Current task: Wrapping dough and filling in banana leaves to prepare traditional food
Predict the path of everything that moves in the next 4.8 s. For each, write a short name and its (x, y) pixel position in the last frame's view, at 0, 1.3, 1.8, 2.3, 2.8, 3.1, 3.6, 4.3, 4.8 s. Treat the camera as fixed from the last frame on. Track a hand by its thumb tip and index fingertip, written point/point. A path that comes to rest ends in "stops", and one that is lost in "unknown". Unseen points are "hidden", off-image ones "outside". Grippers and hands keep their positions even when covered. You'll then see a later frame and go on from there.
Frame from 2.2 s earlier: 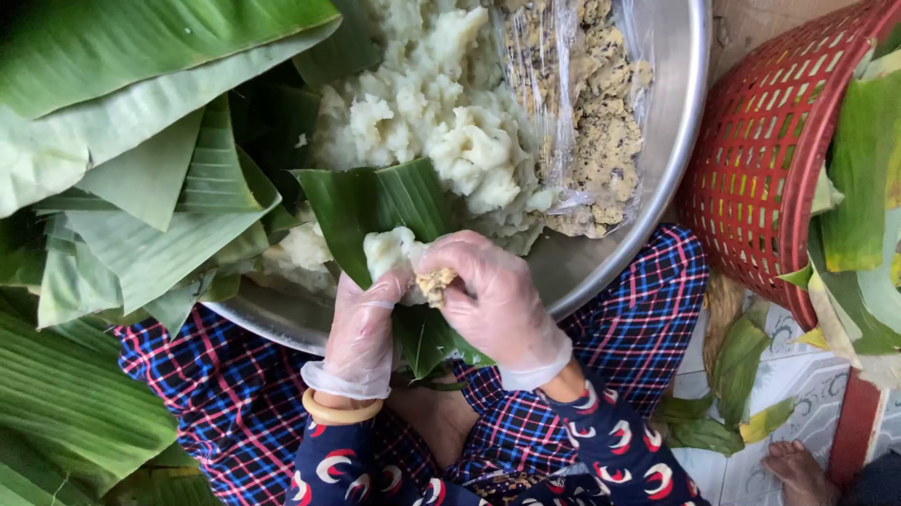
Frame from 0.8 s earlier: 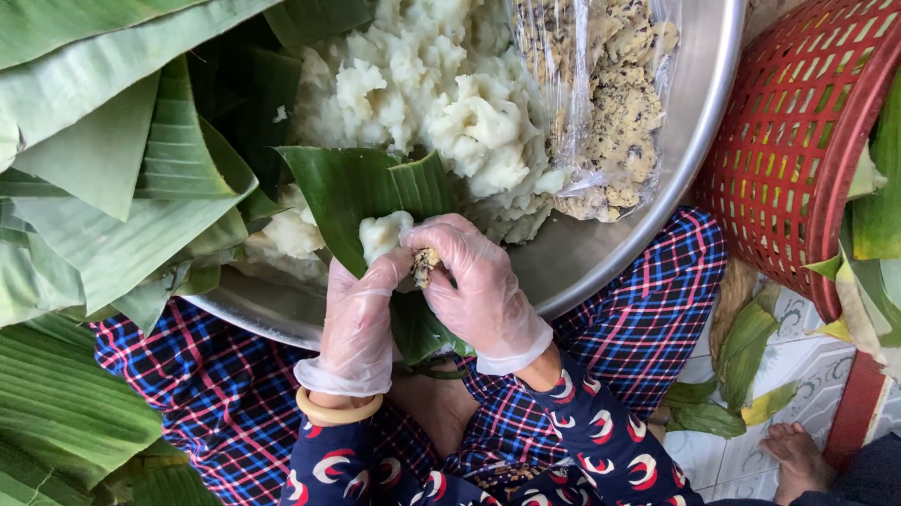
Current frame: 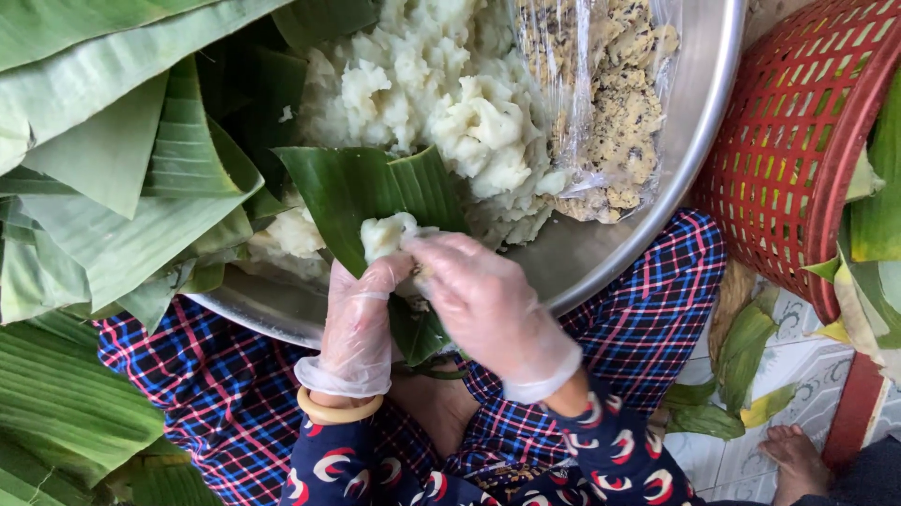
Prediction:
right hand: (435, 273)/(401, 237) (424, 260)/(397, 247) (427, 259)/(397, 247) (427, 259)/(395, 249) (424, 255)/(398, 246) (428, 255)/(398, 244) (425, 258)/(399, 243) (423, 252)/(394, 243) (421, 252)/(396, 238)

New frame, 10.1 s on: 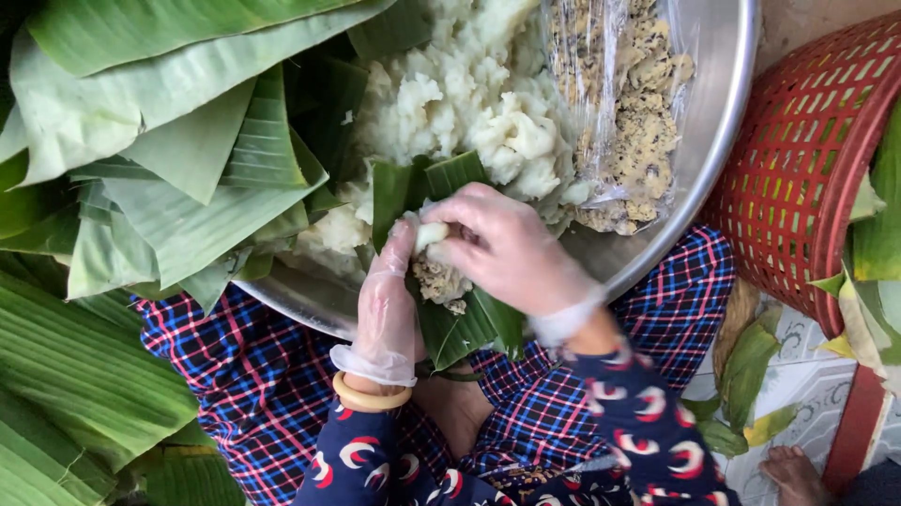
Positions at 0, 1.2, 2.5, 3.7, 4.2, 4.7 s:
banana leaf wrapper with white dough: (441, 264) (434, 244) (433, 237) (433, 253) (439, 256) (440, 249)
left hand: (405, 222)/(425, 203) (413, 224)/(416, 215) (413, 206)/(413, 199) (415, 220)/(448, 212) (409, 225)/(423, 208) (417, 221)/(441, 266)
right hand: (435, 249)/(428, 224) (448, 254)/(423, 229) (450, 282)/(422, 235) (436, 319)/(447, 211) (445, 290)/(444, 254) (440, 264)/(442, 256)

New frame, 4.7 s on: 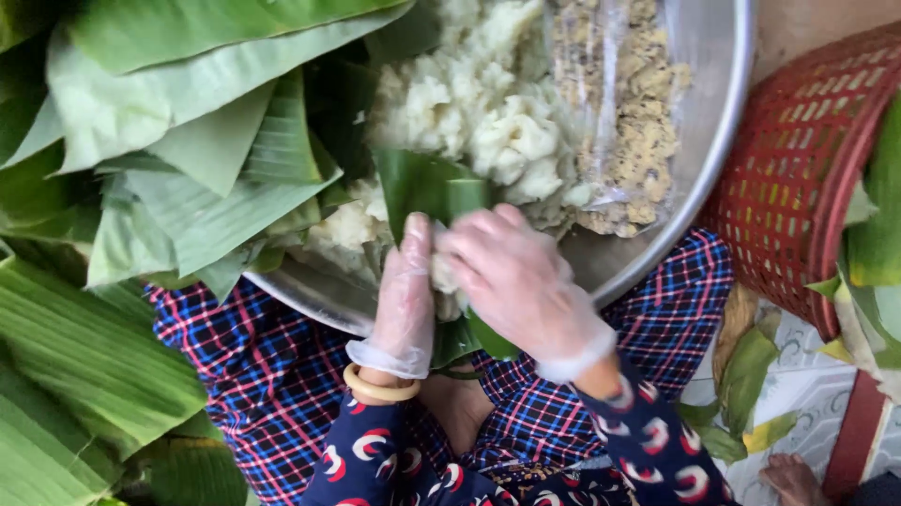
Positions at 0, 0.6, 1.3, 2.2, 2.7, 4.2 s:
banana leaf wrapper with white dough: (442, 246) (446, 251) (426, 235) stops
left hand: (420, 218)/(443, 262) (427, 218)/(444, 266) (429, 223)/(433, 230) (423, 202)/(422, 228) (429, 213)/(426, 238) (429, 218)/(424, 240)
right hand: (442, 260)/(444, 253) (584, 231)/(597, 160) (452, 299)/(460, 250) (454, 283)/(456, 239) (456, 282)/(457, 236) (456, 279)/(458, 232)

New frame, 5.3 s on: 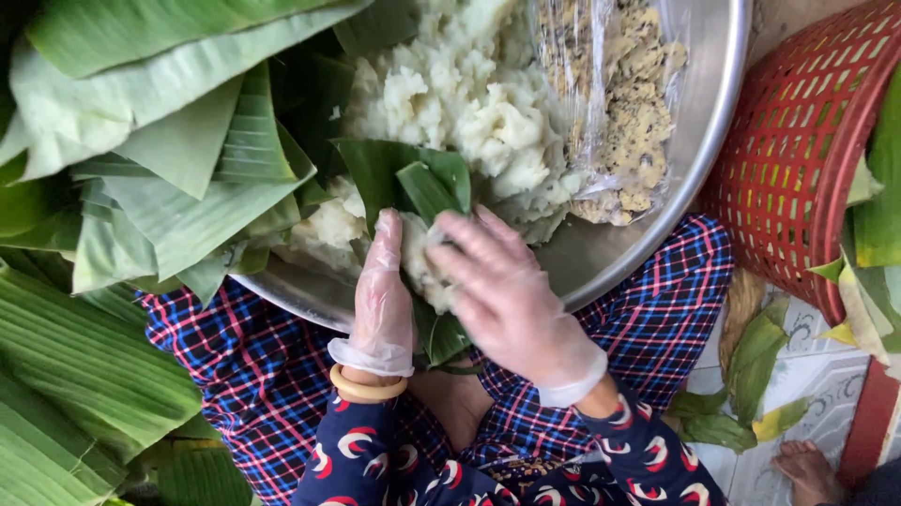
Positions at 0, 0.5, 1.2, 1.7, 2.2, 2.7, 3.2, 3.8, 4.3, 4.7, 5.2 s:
banana leaf wrapper with white dough: (421, 239) (445, 249) (445, 248) (437, 232) (435, 232) (435, 231) (429, 227) stops
left hand: (395, 245)/(389, 215) (428, 223)/(449, 211) (413, 224)/(427, 208) (405, 227)/(423, 206) (404, 220)/(427, 210) (418, 220)/(429, 245) (433, 225)/(421, 259) stops
right hand: (446, 291)/(430, 240) (494, 289)/(505, 232) (472, 285)/(458, 242) (448, 287)/(435, 254) (445, 281)/(433, 274) (445, 279)/(442, 284) (442, 280)/(439, 273) stops

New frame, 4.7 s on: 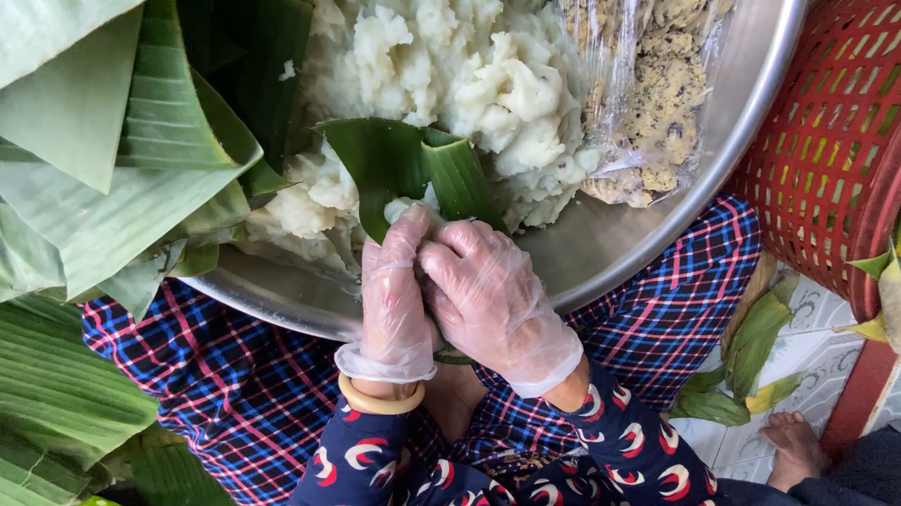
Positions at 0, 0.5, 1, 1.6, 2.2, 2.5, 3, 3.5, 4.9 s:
banana leaf wrapper with white dough: (412, 208) (412, 207) (411, 203) (416, 209) (419, 209) (423, 217) (437, 216) (423, 213) (430, 231)
left hand: (421, 211)/(404, 257) (420, 211)/(403, 252) (416, 211)/(404, 246) (427, 214)/(413, 251) (412, 207)/(442, 220) (396, 207)/(427, 193) (389, 202)/(426, 202) (381, 199)/(422, 183) (406, 181)/(410, 194)
right hand: (429, 268)/(431, 267) (424, 269)/(433, 265) (423, 267)/(430, 264) (435, 281)/(422, 255) (441, 261)/(418, 202) (436, 275)/(416, 190) (477, 301)/(420, 249) (453, 310)/(415, 261) (460, 274)/(461, 213)

